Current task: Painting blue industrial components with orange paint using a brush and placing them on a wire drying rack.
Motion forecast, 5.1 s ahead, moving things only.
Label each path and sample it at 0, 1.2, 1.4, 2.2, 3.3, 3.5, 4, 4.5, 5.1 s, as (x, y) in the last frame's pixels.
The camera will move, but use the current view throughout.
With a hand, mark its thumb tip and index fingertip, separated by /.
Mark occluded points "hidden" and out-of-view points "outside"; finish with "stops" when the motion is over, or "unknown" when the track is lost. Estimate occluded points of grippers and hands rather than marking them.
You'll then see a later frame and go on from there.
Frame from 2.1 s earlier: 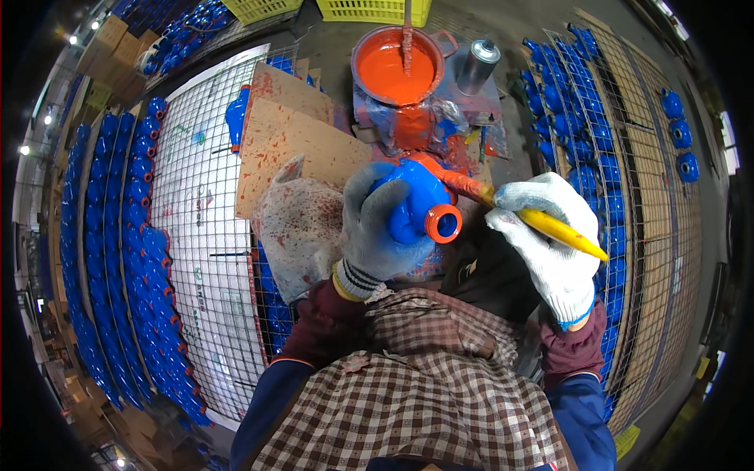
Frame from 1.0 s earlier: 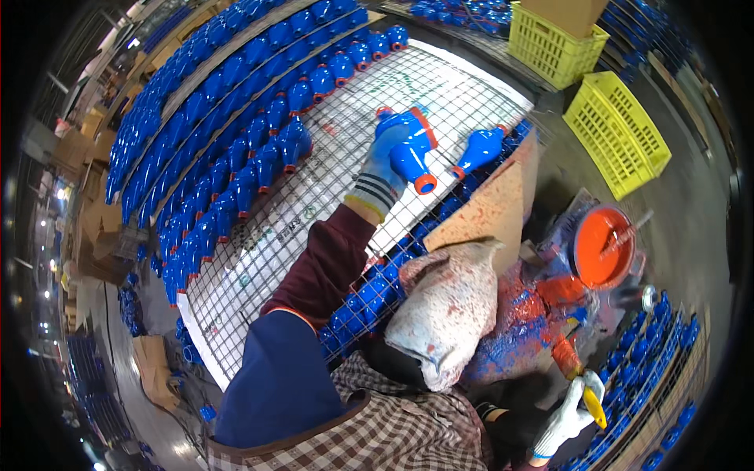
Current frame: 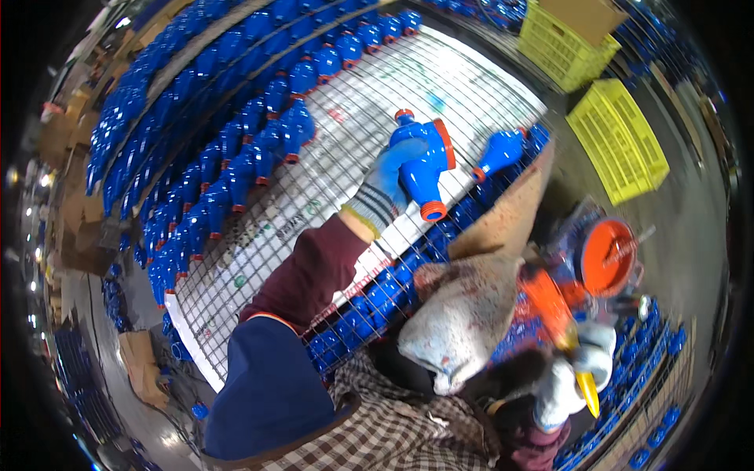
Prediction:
yellow-handled paintbrush: (568, 341) (645, 440) (644, 455) hidden (604, 300) (603, 298) (611, 392) (609, 435) (569, 468)
blue valve housing: (421, 161) hidden hidden hidden (329, 108) stops
blue valve housing: (640, 458) (640, 458) (640, 458) (636, 456) (547, 280) (547, 282) (558, 362) (552, 420) (560, 396)
left hand: (420, 142)/(425, 135) (407, 181)/(407, 141) (306, 174)/(293, 137) (538, 363)/(554, 332) (524, 258)/(547, 253) (523, 259)/(554, 260) (543, 395)/(565, 342) (529, 423)/(564, 414) (553, 403)/(566, 361)
right hand: (542, 361)/(568, 359) (643, 436)/(649, 432) (642, 450)/(648, 448) unknown

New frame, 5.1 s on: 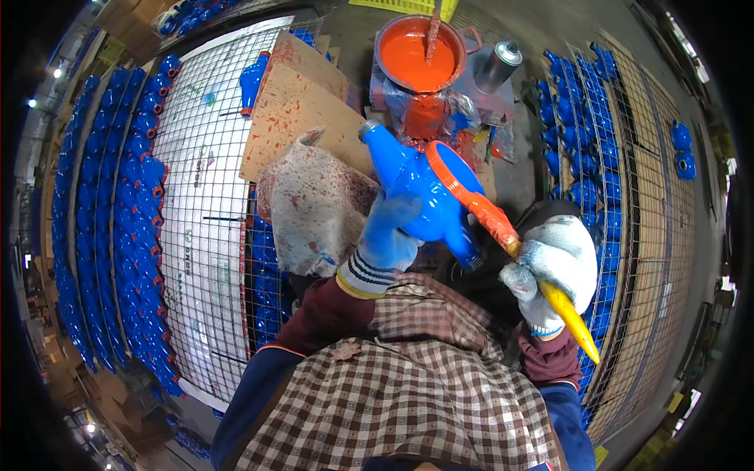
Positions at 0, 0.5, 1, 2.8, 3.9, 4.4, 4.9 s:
yellow-handled paintbrush: (533, 268) (535, 186) (511, 121) (532, 151) (556, 180) (546, 195) (538, 246)
blue valve housing: (424, 194) (417, 201) (449, 220) (463, 229) (455, 215) (443, 200) (427, 205)
left hand: (415, 207)/(415, 160) (389, 171)/(470, 199) (441, 246)/(454, 184) (451, 251)/(471, 205) (443, 257)/(449, 176) (440, 226)/(433, 202) (437, 231)/(407, 217)
right hand: (498, 267)/(520, 255) (546, 189)/(547, 173) (481, 136)/(498, 127) (507, 159)/(520, 161) (570, 171)/(570, 163) (555, 183)/(554, 175) (506, 268)/(512, 230)

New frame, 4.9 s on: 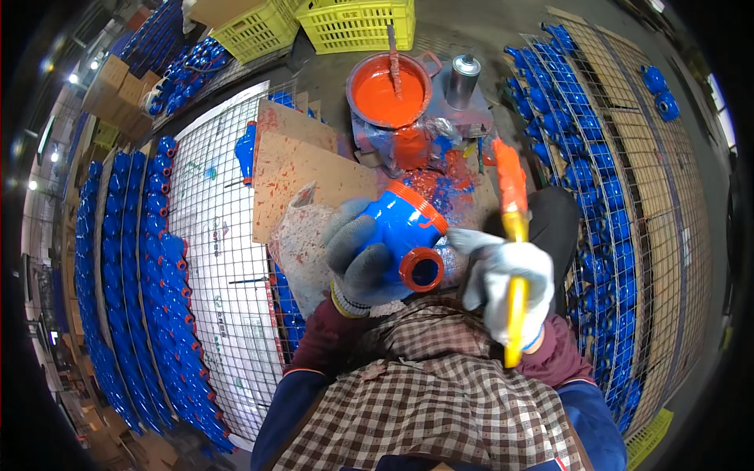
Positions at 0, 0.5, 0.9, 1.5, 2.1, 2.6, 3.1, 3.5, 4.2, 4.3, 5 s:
yellow-handled paintbrush: (515, 241) (544, 231) (519, 76) (484, 64) (461, 129) (497, 138) (473, 145) (489, 148) (486, 63) (486, 66) (538, 132)
blue valve housing: (403, 233) (384, 207) (293, 97) (325, 121) (357, 131) (347, 131) (356, 135) (357, 135) (320, 134) (317, 132) (242, 148)
metal spray can: (462, 80) (462, 80) (462, 80) (457, 77) (422, 154) (443, 161) (431, 169) (440, 172) (456, 78) (458, 78) (449, 77)
left hand: (430, 252)/(389, 247) (404, 229)/(353, 178) (277, 112)/(286, 85) (284, 121)/(324, 100) (321, 114)/(353, 102) (325, 123)/(336, 110) (379, 154)/(322, 121) (378, 151)/(325, 120) (356, 144)/(300, 126) (353, 141)/(299, 124) (222, 162)/(233, 133)
right hand: (491, 269)/(486, 234) (496, 245)/(496, 200) (487, 83)/(506, 65) (450, 78)/(477, 57) (430, 175)/(421, 145) (452, 184)/(452, 153) (436, 205)/(435, 161) (440, 207)/(440, 162) (453, 75)/(474, 54) (455, 77)/(474, 58) (521, 134)/(523, 122)

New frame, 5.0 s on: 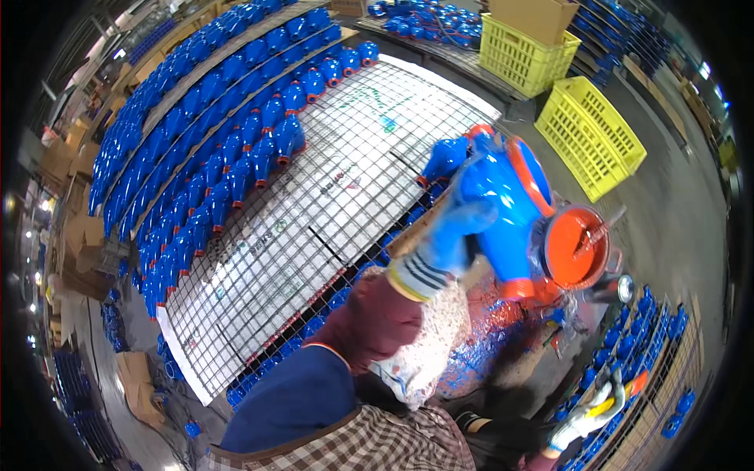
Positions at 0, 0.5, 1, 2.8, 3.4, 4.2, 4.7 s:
yellow-handled paintbrush: (616, 397) (582, 363) (583, 351) (470, 466) (493, 468) hidden hidden
blue valve housing: (504, 206) (331, 125) (320, 110) hidden hidden hidden hidden
left hand: (488, 203)/(500, 169) (336, 126)/(312, 110) (338, 116)/(321, 94) (308, 430)/(347, 451) outside (538, 437)/(563, 426) (546, 449)/(567, 438)
right hand: (610, 389)/(618, 381) (567, 356)/(573, 358) (559, 354)/(568, 349) outside outside unknown

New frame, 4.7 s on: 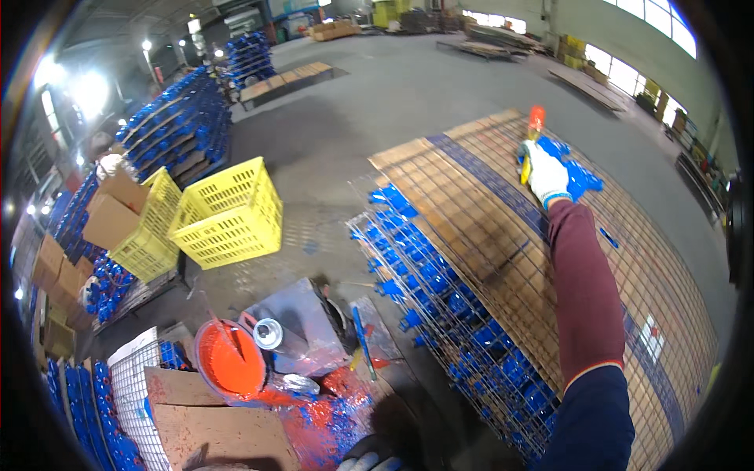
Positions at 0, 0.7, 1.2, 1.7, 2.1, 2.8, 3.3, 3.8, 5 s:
yellow-handled paintbrush: (531, 144) (587, 316) (641, 367) outside outside (273, 403) (283, 350) (271, 338) (312, 314)
blue valve housing: (547, 153) (582, 306) outside hidden outside outside outside (191, 467) (204, 459)
metal spray can: (278, 338) (278, 338) (278, 338) (278, 338) (278, 338) (278, 338) (278, 338) (264, 355) (294, 345)
left hand: outside outside outside outside outside/(178, 464) (180, 460)/(203, 450) (192, 459)/(210, 441) (189, 453)/(214, 448) (200, 451)/(203, 434)
right hand: (526, 161)/(523, 152) (576, 339)/(575, 336) (574, 399)/(602, 390) outside unknown

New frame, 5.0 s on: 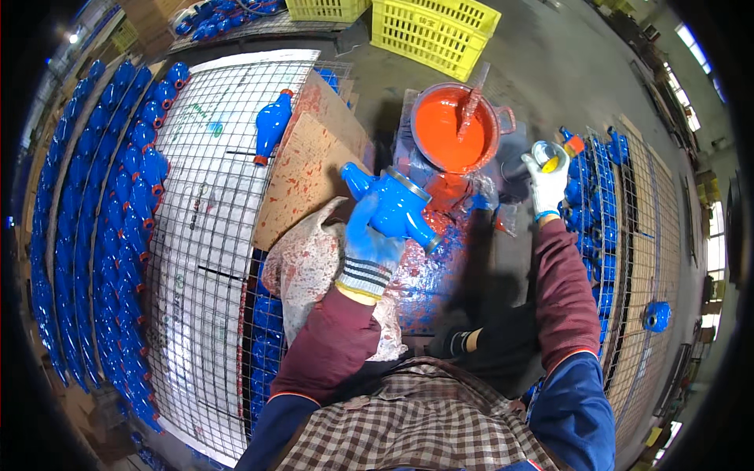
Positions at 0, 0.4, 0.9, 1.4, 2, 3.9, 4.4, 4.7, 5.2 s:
yellow-handled paintbrush: (561, 155) (534, 174) (482, 165) (529, 233) (575, 308) (550, 295) (523, 261) (560, 253) (549, 243)
blue valve housing: (392, 206) (390, 206) (376, 208) (398, 254) (474, 329) (449, 304) (481, 323) (483, 329) (480, 324)
left hand: (369, 195)/(375, 177) (365, 199)/(382, 179) (332, 194)/(371, 168) (400, 277)/(390, 224) (472, 344)/(483, 313) (442, 333)/(448, 276) (416, 316)/(460, 285) (432, 285)/(495, 286) (464, 341)/(490, 308)
right hand: (527, 156)/(552, 145) (544, 174)/(536, 167) (476, 162)/(478, 161) (554, 233)/(537, 222) (543, 300)/(553, 292) (526, 293)/(536, 285) (518, 261)/(511, 253) (567, 254)/(563, 239) (529, 264)/(530, 249)

